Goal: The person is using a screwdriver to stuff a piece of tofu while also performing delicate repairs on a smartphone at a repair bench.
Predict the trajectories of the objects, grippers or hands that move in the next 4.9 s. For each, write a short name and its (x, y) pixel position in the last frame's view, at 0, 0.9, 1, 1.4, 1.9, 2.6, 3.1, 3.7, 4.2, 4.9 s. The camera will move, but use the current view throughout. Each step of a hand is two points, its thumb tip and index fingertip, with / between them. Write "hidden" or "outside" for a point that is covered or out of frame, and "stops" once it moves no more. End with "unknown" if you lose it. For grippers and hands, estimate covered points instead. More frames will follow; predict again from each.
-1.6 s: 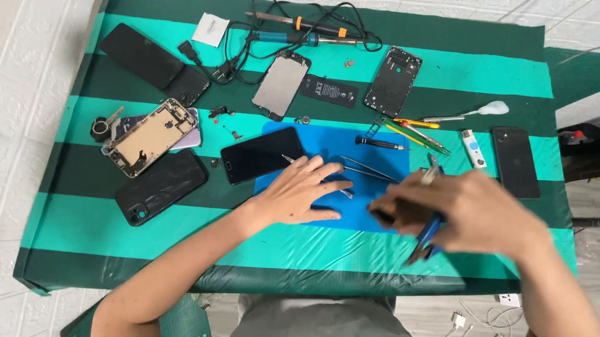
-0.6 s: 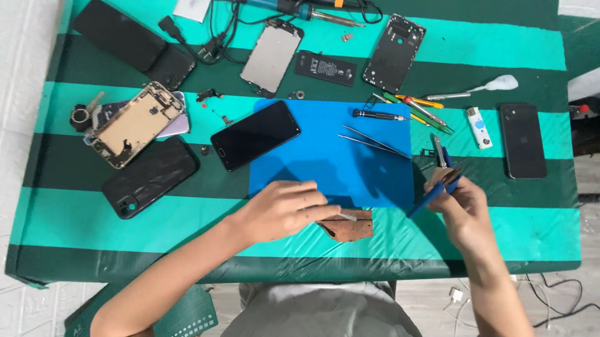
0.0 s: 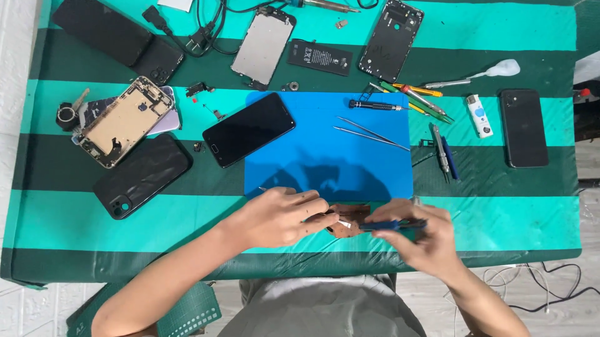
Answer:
blue-handled cutting pliers: (392, 226) (384, 243) (388, 242) (383, 247) (397, 242) (394, 239) (376, 236) (389, 234) (392, 240) (393, 242)
right hand: (367, 231)/(376, 225) (356, 240)/(360, 228) (360, 239)/(367, 229) (361, 245)/(365, 234) (365, 241)/(378, 232) (362, 239)/(374, 227) (351, 238)/(353, 223) (357, 232)/(367, 221) (361, 237)/(371, 226) (359, 237)/(371, 230)

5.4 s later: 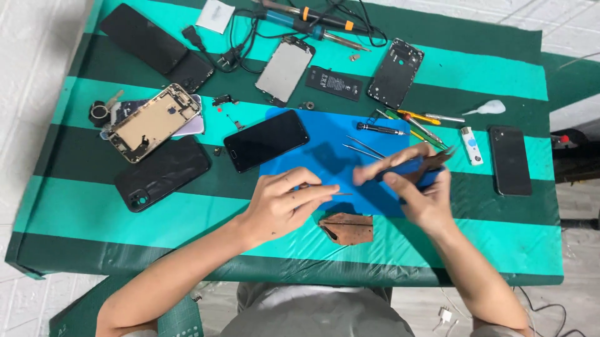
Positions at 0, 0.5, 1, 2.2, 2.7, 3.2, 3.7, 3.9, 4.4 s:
blue-handled cutting pliers: (422, 169) (409, 210) (411, 213) (405, 213) (419, 184) (399, 217) (391, 226) (387, 232) (396, 244)
thin metal pry tool: (323, 192) (330, 203) (331, 205) (328, 205) (318, 208) (314, 211) (315, 220) hidden hidden
left hand: (326, 193)/(339, 190) (333, 198)/(347, 201) (331, 199)/(344, 205) (328, 199)/(345, 206) (331, 206)/(350, 214) (327, 217)/(332, 227) (322, 221)/(327, 232) (325, 221)/(328, 232) (325, 221)/(322, 233)
right hand: (379, 172)/(386, 171) (348, 210)/(369, 209) (348, 215)/(370, 214) (342, 215)/(362, 212) (405, 184)/(388, 188) (366, 220)/(371, 238) (352, 221)/(369, 242) (360, 225)/(372, 245) (370, 227)/(372, 254)

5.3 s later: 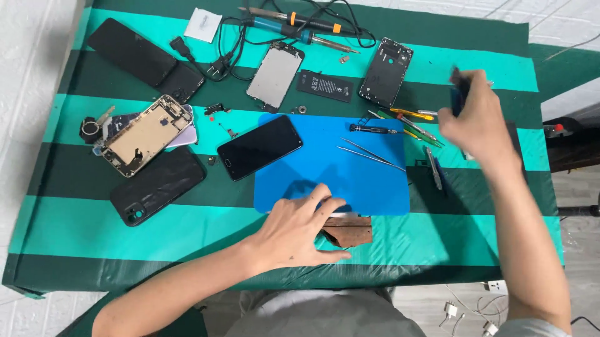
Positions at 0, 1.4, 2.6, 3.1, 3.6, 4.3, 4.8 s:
blue-handled cutting pliers: (459, 94) (456, 172) (464, 174) stops
thin metal pry tool: (333, 214) (432, 56) (397, 172) (396, 168) (430, 170) (361, 163) (361, 163)
black smartphone with dark glossy screen: (260, 148) (260, 148) (272, 143) (287, 147) (331, 182) (315, 165) (319, 171)
left hand: (348, 254)/(341, 203) (421, 64)/(416, 71) (277, 165)/(266, 123) (298, 169)/(285, 129) (338, 212)/(325, 145) (322, 191)/(309, 135) (321, 198)/(313, 144)
right hand: (445, 116)/(448, 93) (456, 169)/(464, 174) (386, 153)/(373, 149) (378, 159)/(372, 155) (378, 177)/(384, 176) (414, 162)/(416, 146) (499, 166)/(524, 149)

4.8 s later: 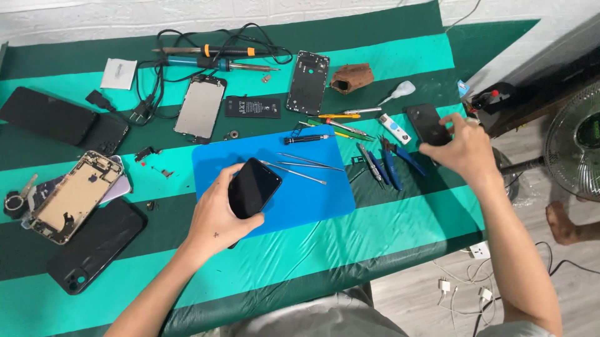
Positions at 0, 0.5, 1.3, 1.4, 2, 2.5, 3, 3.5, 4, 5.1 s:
thin metal pry tool: (295, 172) (295, 172) (295, 172) (295, 172) (295, 172) (303, 178) (295, 169) (332, 178) (331, 219) (299, 240)
black smartphone with dark glossy screen: (252, 192) (253, 195) (256, 196) (257, 194) (257, 197) (242, 189) (242, 197) (255, 204) (250, 205) (234, 216)
dark gray iPhone: (431, 131) (440, 125) (464, 116) (457, 110) (425, 124) (419, 134) stops
left hand: (261, 217)/(243, 167) (261, 220)/(247, 172) (263, 221)/(249, 173) (263, 221)/(249, 172) (265, 220)/(250, 170) (265, 209)/(231, 159) (277, 212)/(234, 161) (283, 226)/(234, 162) (289, 226)/(229, 171) (275, 206)/(231, 206)
right hand: (425, 147)/(443, 127) (469, 127)/(437, 109) (489, 100)/(453, 101) (468, 102)/(461, 105) (414, 120)/(433, 112) (316, 172)/(317, 171) (315, 179)/(311, 174) (305, 197)/(311, 192) (286, 215)/(304, 214) (263, 212)/(262, 227)

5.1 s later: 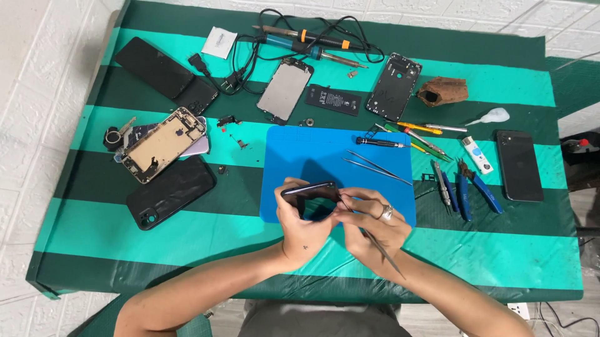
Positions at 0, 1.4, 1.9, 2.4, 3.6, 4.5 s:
thin metal pry tool: (375, 242) (372, 250) (365, 243) (408, 210) (380, 239) (395, 224)
black smartphone with dark glossy screen: (312, 199) (310, 203) (312, 200) (317, 187) (309, 190) (315, 190)
left hand: (348, 201)/(306, 189) (347, 216)/(304, 194) (341, 205)/(303, 193) (346, 203)/(306, 157) (347, 199)/(299, 175) (336, 206)/(295, 175)
right hand: (340, 204)/(336, 218) (343, 235)/(339, 223) (332, 220)/(334, 210) (351, 198)/(363, 199) (345, 202)/(337, 212) (347, 196)/(342, 209)

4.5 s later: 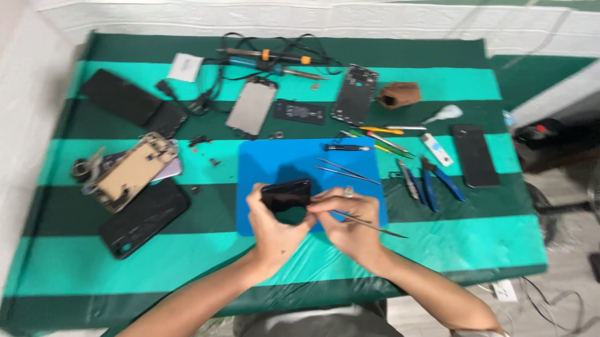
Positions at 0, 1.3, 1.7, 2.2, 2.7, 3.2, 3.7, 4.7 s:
thin metal pry tool: (364, 223) (378, 189) (371, 197) (369, 195) (372, 193) (370, 192) (369, 194) (384, 174)
black smartphone with dark glossy screen: (287, 199) (304, 203) (301, 204) (300, 199) (305, 196) (306, 197) (307, 197) (310, 204)
left hand: (309, 212)/(267, 187) (296, 224)/(304, 173) (303, 221)/(301, 174) (304, 219)/(300, 178) (309, 218)/(293, 178) (313, 220)/(296, 177) (313, 218)/(298, 173) (297, 230)/(314, 186)
right hand: (315, 201)/(311, 214) (342, 180)/(347, 176) (335, 187)/(340, 184) (336, 188)/(340, 185) (340, 184)/(343, 181) (339, 184)/(342, 179) (335, 187)/(339, 184) (348, 190)/(351, 187)

